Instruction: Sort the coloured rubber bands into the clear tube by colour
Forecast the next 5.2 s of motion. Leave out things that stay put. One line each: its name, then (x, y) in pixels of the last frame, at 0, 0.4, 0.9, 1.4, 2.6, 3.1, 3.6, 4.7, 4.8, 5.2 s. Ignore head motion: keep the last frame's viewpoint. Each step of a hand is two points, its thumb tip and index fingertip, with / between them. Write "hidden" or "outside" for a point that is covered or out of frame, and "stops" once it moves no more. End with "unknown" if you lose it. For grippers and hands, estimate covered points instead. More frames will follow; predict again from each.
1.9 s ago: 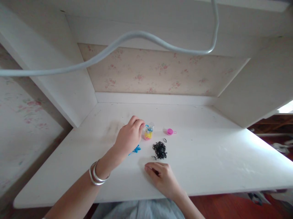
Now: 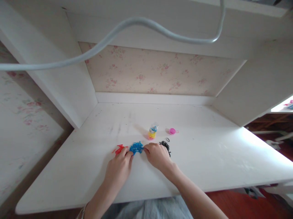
blue rubber band: (142, 148) (145, 145) (153, 137) (156, 124) hidden hidden hidden hidden hidden hidden
blue rubber band: hidden hidden hidden hidden (140, 150) (154, 125) (156, 124) hidden hidden hidden
left hand: (131, 157)/(133, 156) (131, 157)/(132, 155) (132, 159)/(132, 157) (132, 159)/(132, 158) (137, 152)/(138, 151) (150, 125)/(151, 124) (153, 125)/(154, 124) (132, 160)/(133, 159) (131, 160)/(132, 158) (127, 160)/(129, 158)
right hand: (146, 149)/(146, 152) (149, 146)/(149, 150) (158, 138)/(156, 140) (160, 125)/(160, 126) (160, 151)/(155, 154) (156, 164)/(151, 167) (157, 164)/(153, 168) (146, 152)/(145, 154) (144, 152)/(143, 155) (143, 153)/(143, 156)

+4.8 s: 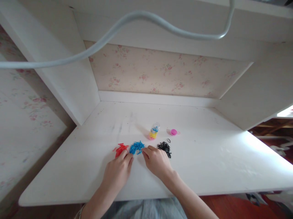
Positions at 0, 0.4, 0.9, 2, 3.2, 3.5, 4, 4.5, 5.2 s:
blue rubber band: (141, 151) (140, 152) (148, 149) (155, 125) hidden hidden hidden hidden hidden
blue rubber band: hidden hidden hidden hidden (132, 151) (134, 149) (159, 124) (159, 125) hidden
left hand: (131, 158)/(132, 157) (128, 159)/(129, 157) (129, 156)/(132, 154) (132, 155)/(132, 153) (131, 152)/(131, 150) (140, 145)/(140, 143) (157, 121)/(155, 122) (158, 123)/(155, 125) (137, 155)/(136, 153)
right hand: (145, 152)/(144, 154) (144, 152)/(143, 155) (153, 148)/(151, 150) (159, 124)/(156, 126) (150, 153)/(150, 157) (149, 152)/(150, 157) (151, 153)/(151, 157) (150, 154)/(150, 157) (154, 151)/(151, 155)

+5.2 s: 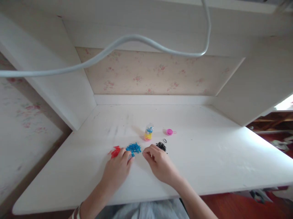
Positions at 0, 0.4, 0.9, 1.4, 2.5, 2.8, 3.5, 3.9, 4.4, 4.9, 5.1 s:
blue rubber band: (142, 153) (151, 126) (147, 126) hidden hidden hidden hidden hidden hidden hidden hidden
blue rubber band: hidden hidden hidden hidden (129, 152) (132, 149) (150, 125) (151, 127) hidden hidden hidden
blue rubber band: hidden hidden hidden hidden hidden hidden (139, 158) (139, 156) (139, 153) (143, 142) (152, 126)
left hand: (131, 157)/(130, 155) (131, 157)/(130, 157) (129, 159)/(132, 159) (132, 158)/(132, 158) (128, 152)/(129, 152) (131, 150)/(131, 151) (149, 121)/(149, 122) (150, 123)/(150, 125) (139, 133)/(140, 134) (124, 156)/(125, 151) (124, 156)/(124, 152)
right hand: (146, 153)/(144, 156) (153, 125)/(153, 128) (150, 125)/(149, 127) (148, 125)/(149, 126) (137, 158)/(136, 158) (138, 157)/(136, 158) (140, 155)/(140, 156) (140, 155)/(140, 156) (141, 154)/(139, 154) (147, 140)/(144, 141) (156, 124)/(154, 126)

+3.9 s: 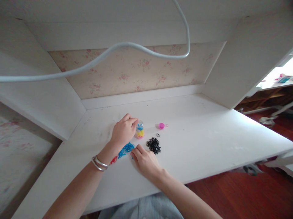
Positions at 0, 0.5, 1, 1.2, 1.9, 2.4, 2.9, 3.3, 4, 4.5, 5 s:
blue rubber band: (132, 155) (131, 152) (132, 141) (139, 123) (136, 124) hidden hidden hidden hidden hidden hidden
blue rubber band: hidden hidden hidden hidden (124, 155) (124, 155) (126, 152) (135, 130) (141, 124) hidden hidden
left hand: (138, 121)/(138, 123) (128, 133)/(129, 134) (117, 157)/(118, 153) (117, 157)/(117, 154) (121, 160)/(122, 158) (122, 158)/(123, 155) (124, 153)/(126, 153) (131, 132)/(132, 132) (139, 121)/(137, 124) (127, 128)/(128, 130) (120, 159)/(122, 157)
right hand: (132, 154)/(133, 154) (133, 153)/(132, 153) (136, 138)/(133, 140) (142, 121)/(141, 123) (139, 122)/(138, 124) (139, 140)/(137, 142) (137, 152)/(135, 151) (137, 151)/(137, 154) (138, 151)/(139, 154) (140, 150)/(139, 152) (140, 146)/(137, 148)

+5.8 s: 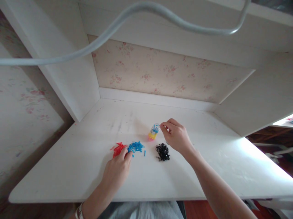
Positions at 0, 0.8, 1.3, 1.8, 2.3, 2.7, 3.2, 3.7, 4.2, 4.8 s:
blue rubber band: (145, 153) (145, 153) (145, 153) (145, 153) (145, 153) (145, 152) (159, 142) (157, 126) (155, 126) hidden
blue rubber band: hidden hidden hidden hidden hidden (133, 154) (133, 152) (133, 152) (132, 152) (150, 137)
left hand: (126, 159)/(131, 154) (127, 158)/(131, 154) (127, 158)/(130, 154) (129, 157)/(131, 153) (130, 155)/(131, 153) (133, 157)/(130, 157) (131, 155)/(130, 155) (130, 155)/(130, 154) (129, 155)/(129, 154) (147, 136)/(146, 137)
right hand: (163, 125)/(160, 127) (160, 124)/(158, 129) (159, 125)/(158, 129) (161, 122)/(159, 125) (151, 153)/(149, 158) (148, 156)/(147, 161) (165, 143)/(161, 146) (163, 125)/(160, 127) (160, 124)/(158, 128) (156, 160)/(152, 165)

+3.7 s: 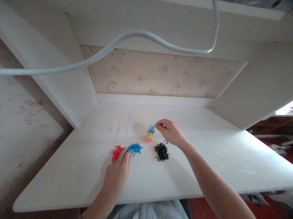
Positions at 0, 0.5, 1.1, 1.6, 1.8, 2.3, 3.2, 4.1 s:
blue rubber band: (131, 155) (130, 154) (145, 137) (154, 127) (154, 127) hidden hidden hidden
blue rubber band: hidden hidden hidden hidden hidden hidden (140, 151) (156, 125)
left hand: (128, 157)/(128, 157) (128, 158)/(128, 157) (142, 137)/(142, 138) (153, 123)/(151, 124) (155, 123)/(152, 124) (150, 121)/(149, 123) (133, 156)/(133, 156) (129, 161)/(130, 160)
right hand: (158, 125)/(155, 127) (155, 124)/(153, 128) (152, 160)/(150, 165) (152, 168)/(147, 172) (152, 169)/(147, 173) (152, 169)/(147, 173) (142, 153)/(141, 156) (161, 127)/(159, 128)

